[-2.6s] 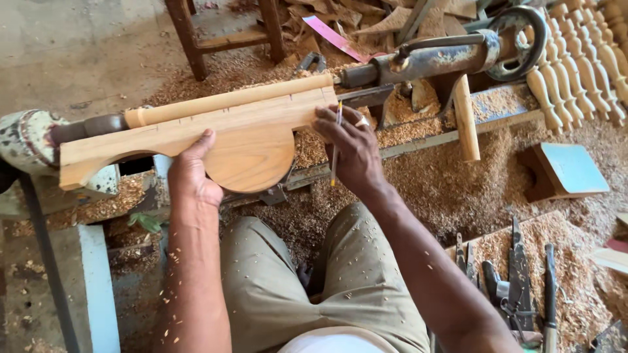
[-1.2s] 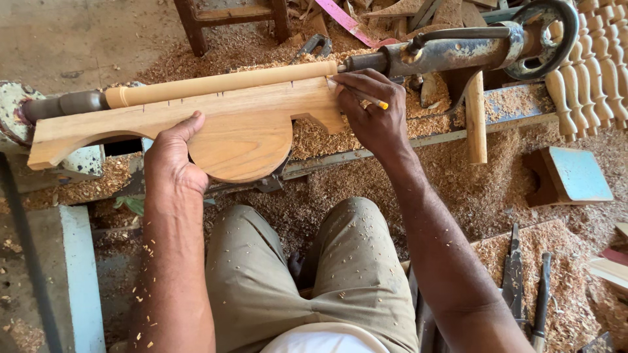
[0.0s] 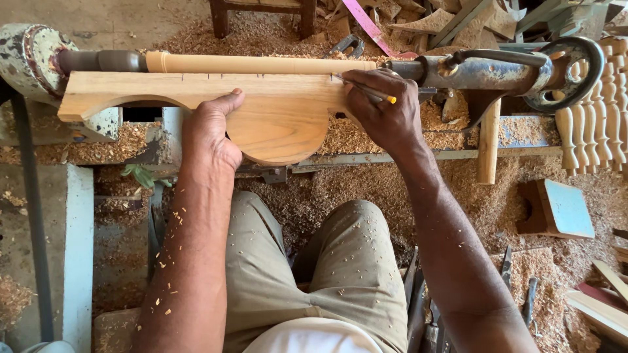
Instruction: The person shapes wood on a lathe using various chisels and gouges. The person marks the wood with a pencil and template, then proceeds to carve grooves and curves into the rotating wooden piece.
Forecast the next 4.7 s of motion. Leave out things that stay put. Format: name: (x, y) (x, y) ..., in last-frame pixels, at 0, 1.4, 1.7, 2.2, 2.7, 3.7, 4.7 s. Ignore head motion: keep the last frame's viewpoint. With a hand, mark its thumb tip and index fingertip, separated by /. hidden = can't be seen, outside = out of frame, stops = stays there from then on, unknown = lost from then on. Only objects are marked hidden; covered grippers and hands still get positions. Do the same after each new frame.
curved wooden template: (240, 105) (253, 101) (257, 100) (260, 98) (261, 97) (243, 90) (239, 89)
yellow-ended pencil: (368, 90) (302, 79) (303, 78) (300, 76) (306, 73) (262, 75) (251, 76)
left hand: (238, 90)/(228, 81) (247, 88)/(247, 85) (251, 89)/(250, 90) (251, 85)/(248, 85) (251, 87)/(248, 88) (259, 86)/(255, 88) (258, 92)/(258, 83)
right hand: (356, 87)/(349, 74) (285, 79)/(277, 69) (283, 77)/(276, 68) (279, 76)/(273, 64) (285, 74)/(277, 63) (243, 76)/(235, 67) (231, 79)/(222, 65)

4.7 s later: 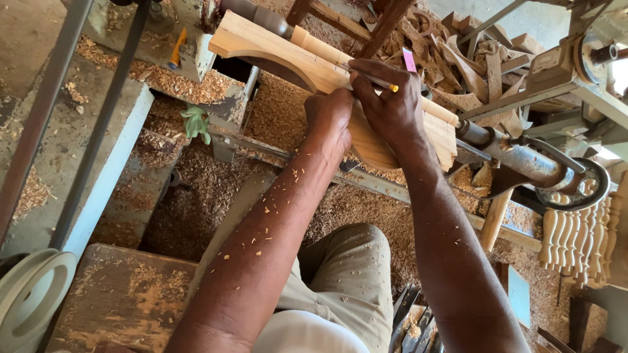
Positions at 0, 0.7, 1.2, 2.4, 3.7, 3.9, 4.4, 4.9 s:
curved wooden template: (334, 86) (329, 83) (351, 87) (569, 309) hidden hidden hidden hidden
yellow-ended pencil: (373, 79) (359, 66) (480, 104) outside hidden hidden hidden hidden
left hand: (352, 96)/(349, 89) (349, 94)/(349, 90) (365, 95)/(356, 97) (525, 288)/(496, 266) (306, 253)/(296, 243) (264, 242)/(263, 235) (317, 253)/(312, 244) (294, 267)/(290, 259)
right hand: (355, 75)/(352, 61) (338, 62)/(336, 48) (459, 71)/(461, 54) outside (472, 177)/(474, 180) (473, 215)/(471, 217) outside (430, 335)/(437, 337)

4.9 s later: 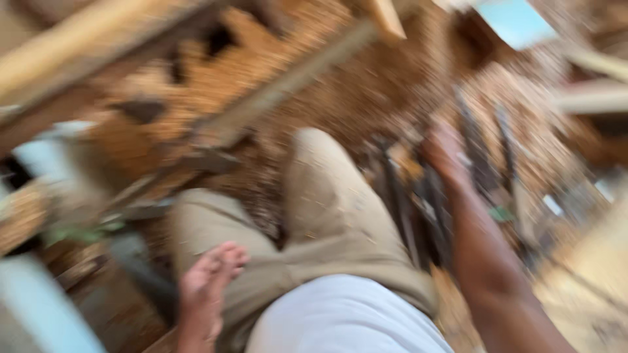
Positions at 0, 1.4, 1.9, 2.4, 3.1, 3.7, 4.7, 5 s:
flat dark chisel with square end: hidden (163, 194) (167, 187) (151, 199) (170, 186) (153, 222) (452, 174) (445, 175)
left hand: (231, 253)/(237, 244) (48, 103)/(81, 98) (68, 104)/(84, 103) (55, 97)/(68, 97) (62, 103)/(77, 100) (73, 97)/(89, 99) (233, 197)/(233, 197) (273, 196)/(272, 194)
right hand: (430, 134)/(438, 128) (108, 217)/(109, 161) (96, 214)/(105, 159) (79, 226)/(98, 167) (104, 215)/(113, 160) (111, 237)/(111, 173) (455, 187)/(458, 187) (451, 197)/(454, 200)

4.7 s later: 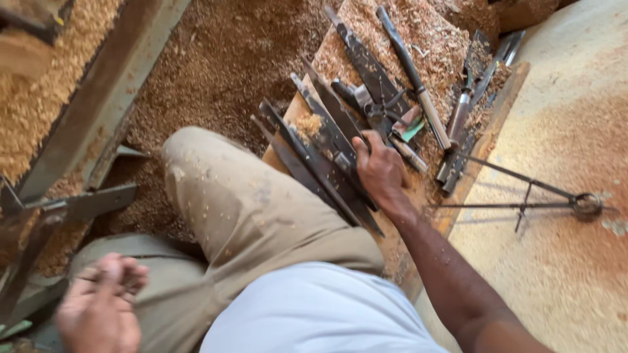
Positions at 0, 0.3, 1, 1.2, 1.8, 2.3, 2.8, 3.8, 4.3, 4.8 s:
flat dark chisel with square end: (346, 126) (345, 125) (332, 120) stops
long tapered dark chisel with pointed tang: (296, 169) (296, 169) (296, 169) (296, 169) (296, 169) (296, 169) (296, 169) (317, 186) (227, 54) outside
broad steel chisel with narrow bright tip: (365, 65) (365, 65) (362, 59) (344, 70) (335, 73) stops
dark turning tool with metal collar: (341, 162) (341, 162) (341, 162) (341, 162) (341, 162) (341, 162) (324, 162) (315, 199) stops
left hand: (111, 263)/(112, 262) (157, 241)/(161, 236) (149, 256)/(151, 251) (150, 257)/(151, 254) (134, 265)/(137, 263) (137, 261)/(140, 256) (138, 276)/(140, 271) (156, 293)/(166, 278) (157, 232)/(180, 175) outside
right hand: (354, 138)/(360, 135) (360, 146)/(365, 147) (383, 68)/(377, 74) (373, 74)/(364, 78) (384, 3)/outside (339, 116)/(335, 110) (325, 155)/(317, 137) (282, 141)/(285, 129) (274, 149)/(282, 143) (173, 267)/(160, 236)

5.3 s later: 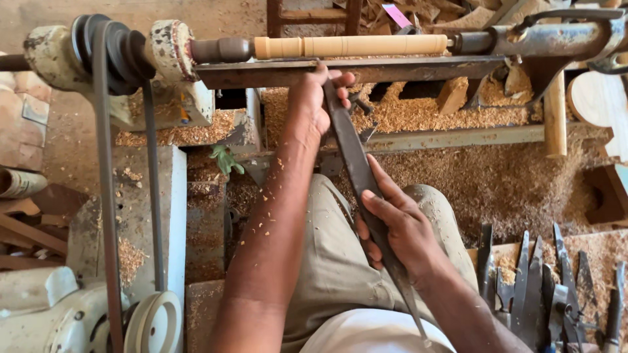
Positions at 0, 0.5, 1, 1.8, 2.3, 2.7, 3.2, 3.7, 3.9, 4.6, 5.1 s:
long tapered dark chisel with pointed tang: (363, 186) (355, 183) (352, 181) (361, 181) (369, 174) (372, 173) (367, 173) (398, 170) (408, 167) (393, 167) (399, 170)
left hand: (322, 65)/(339, 72) (320, 59)/(327, 63) (321, 56)/(329, 62) (324, 58)/(330, 60) (323, 59)/(332, 61) (328, 62)/(334, 65) (331, 59)/(339, 64) (337, 63)/(343, 64) (333, 63)/(337, 62) stops
right hand: (369, 197)/(371, 158) (354, 189)/(361, 152) (352, 189)/(362, 153) (361, 187)/(367, 150) (375, 182)/(377, 147) (373, 184)/(376, 149) (371, 184)/(378, 151) (404, 183)/(398, 148) (415, 174)/(403, 140) (402, 180)/(394, 147) (405, 178)/(396, 143)

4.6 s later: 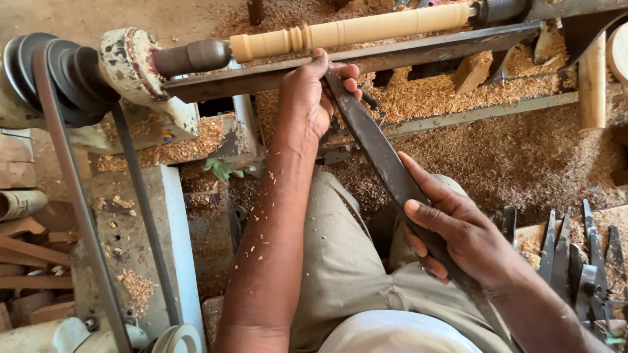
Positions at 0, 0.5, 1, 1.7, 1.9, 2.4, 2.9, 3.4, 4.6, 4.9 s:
long tapered dark chisel with pointed tang: (400, 186) (406, 189) (378, 197) (423, 189) (443, 185) (427, 185) (382, 199) (385, 194) (372, 196) (386, 194)
left hand: (323, 52)/(331, 54) (319, 54)/(325, 54) (321, 51)/(333, 58) (314, 55)/(323, 59) (312, 55)/(322, 61) (309, 54)/(321, 62) (313, 53)/(334, 68) (311, 54)/(334, 67) (308, 56)/(329, 69) (305, 54)/(323, 64)
right hand: (412, 206)/(400, 158) (415, 204)/(402, 154) (382, 219)/(383, 168) (434, 195)/(415, 155) (445, 181)/(417, 142) (433, 190)/(414, 152) (390, 216)/(386, 169) (395, 210)/(389, 165) (378, 215)/(377, 167) (386, 210)/(378, 161)

